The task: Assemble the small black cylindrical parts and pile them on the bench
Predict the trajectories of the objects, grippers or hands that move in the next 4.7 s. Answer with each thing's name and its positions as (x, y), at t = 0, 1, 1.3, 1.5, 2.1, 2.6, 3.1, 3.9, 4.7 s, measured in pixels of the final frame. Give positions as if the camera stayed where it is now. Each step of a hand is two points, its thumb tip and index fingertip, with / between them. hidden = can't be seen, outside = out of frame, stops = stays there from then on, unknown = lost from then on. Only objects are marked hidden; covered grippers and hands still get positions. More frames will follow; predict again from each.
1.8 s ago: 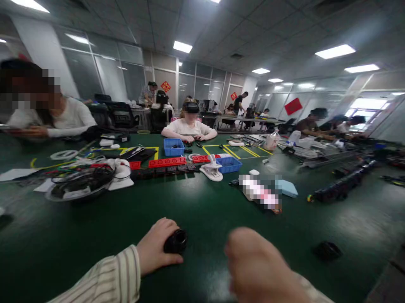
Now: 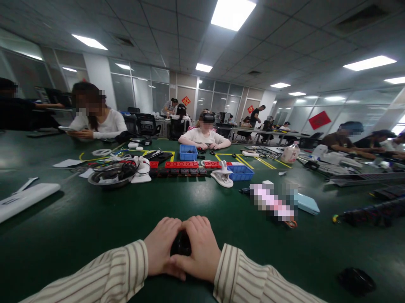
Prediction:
black cylindrical lens-like part: (181, 244) (175, 254) (180, 257) (180, 250) (181, 257) (173, 255) (181, 256) (181, 263) (180, 262)
left hand: (184, 272)/(186, 235) (180, 265)/(186, 248) (185, 272)/(191, 240) (184, 265)/(184, 246) (181, 277)/(191, 241) (180, 272)/(185, 252) (185, 272)/(186, 250) (186, 280)/(186, 253) (187, 286)/(191, 246)
right hand: (168, 255)/(180, 234) (177, 263)/(171, 253) (170, 273)/(171, 248) (169, 258)/(180, 243) (175, 273)/(174, 240) (182, 273)/(176, 266) (169, 269)/(178, 244) (164, 284)/(175, 247) (164, 283)/(178, 248)

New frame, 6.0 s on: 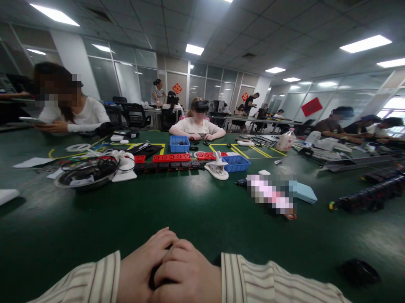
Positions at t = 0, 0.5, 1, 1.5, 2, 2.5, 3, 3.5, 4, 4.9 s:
black cylindrical lens-like part: (157, 278) (166, 280) (167, 280) (171, 268) (166, 274) (170, 263) (169, 268) (166, 271) (170, 264) (167, 275)
left hand: outside/(183, 269) (172, 301)/(185, 256) (168, 294)/(187, 249) (174, 294)/(180, 252) (164, 284)/(183, 250) (173, 281)/(176, 256) (175, 289)/(181, 241) (161, 283)/(174, 265) (178, 284)/(176, 249) (169, 286)/(175, 260)
right hand: outside/(149, 302) outside/(158, 263) outside/(152, 277) outside/(169, 254) (173, 295)/(154, 269) (159, 282)/(165, 253) outside/(161, 245) (160, 289)/(162, 263) (154, 298)/(167, 244) (151, 294)/(166, 260)

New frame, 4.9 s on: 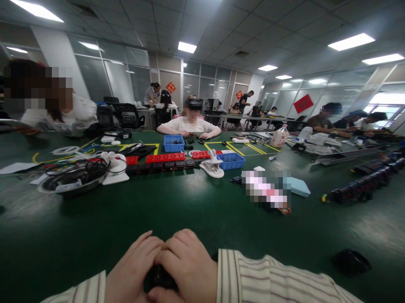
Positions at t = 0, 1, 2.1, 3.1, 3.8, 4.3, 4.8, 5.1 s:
black cylindrical lens-like part: (159, 279) (154, 288) (149, 280) (147, 281) (147, 282) (159, 286) (146, 293) (157, 286)
left hand: (163, 290)/(169, 263) outside/(171, 280) outside/(172, 282) outside/(173, 270) outside/(175, 269) outside/(172, 263) outside/(173, 282) outside/(177, 256)
right hand: (142, 302)/(158, 264) outside/(149, 288) outside outside outside/(146, 299) outside/(154, 271) outside outside/(154, 263)

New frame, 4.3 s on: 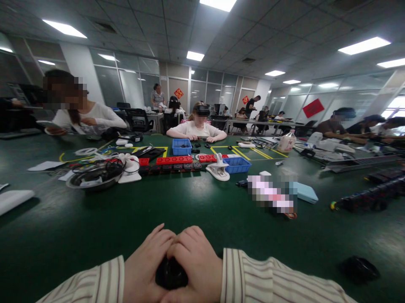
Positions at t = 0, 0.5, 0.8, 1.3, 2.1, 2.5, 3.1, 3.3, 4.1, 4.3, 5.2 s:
black cylindrical lens-like part: (171, 274) (160, 278) (170, 272) (160, 272) (160, 275) (171, 274) (160, 273) (171, 277) (170, 284) (171, 273) (170, 280)
left hand: (178, 299)/(181, 256) outside/(183, 272) outside/(186, 249) outside/(181, 267) (169, 301)/(183, 270) outside/(186, 250) outside/(185, 263) outside/(188, 247) outside/(187, 251) outside/(185, 249) outside/(187, 252)
right hand: outside/(167, 259) outside/(157, 285) outside/(167, 253) (166, 300)/(157, 289) outside/(159, 293) outside/(166, 252) outside outside/(161, 260) outside/(154, 273) (169, 295)/(172, 251) outside/(161, 264)

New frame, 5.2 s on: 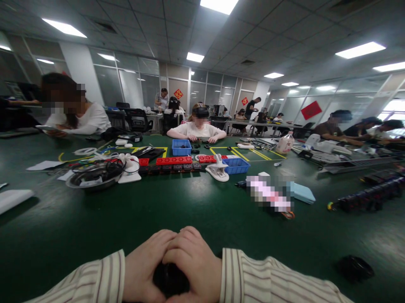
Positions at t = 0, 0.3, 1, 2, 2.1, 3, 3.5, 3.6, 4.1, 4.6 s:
black cylindrical lens-like part: (170, 279) (169, 273) (170, 273) (170, 275) (170, 272) (171, 270) (163, 272) (162, 272) (171, 269) (160, 269)
left hand: outside/(187, 251) (174, 300)/(181, 260) outside/(182, 252) outside/(182, 249) (175, 297)/(177, 259) outside/(183, 246) (163, 297)/(183, 265) (162, 297)/(185, 259) (174, 300)/(182, 253) outside/(181, 264)
right hand: outside/(162, 262) outside/(169, 261) outside/(165, 258) outside/(167, 259) (152, 302)/(169, 259) (157, 300)/(165, 251) (170, 295)/(160, 285) (172, 296)/(160, 288) (154, 301)/(169, 256) outside

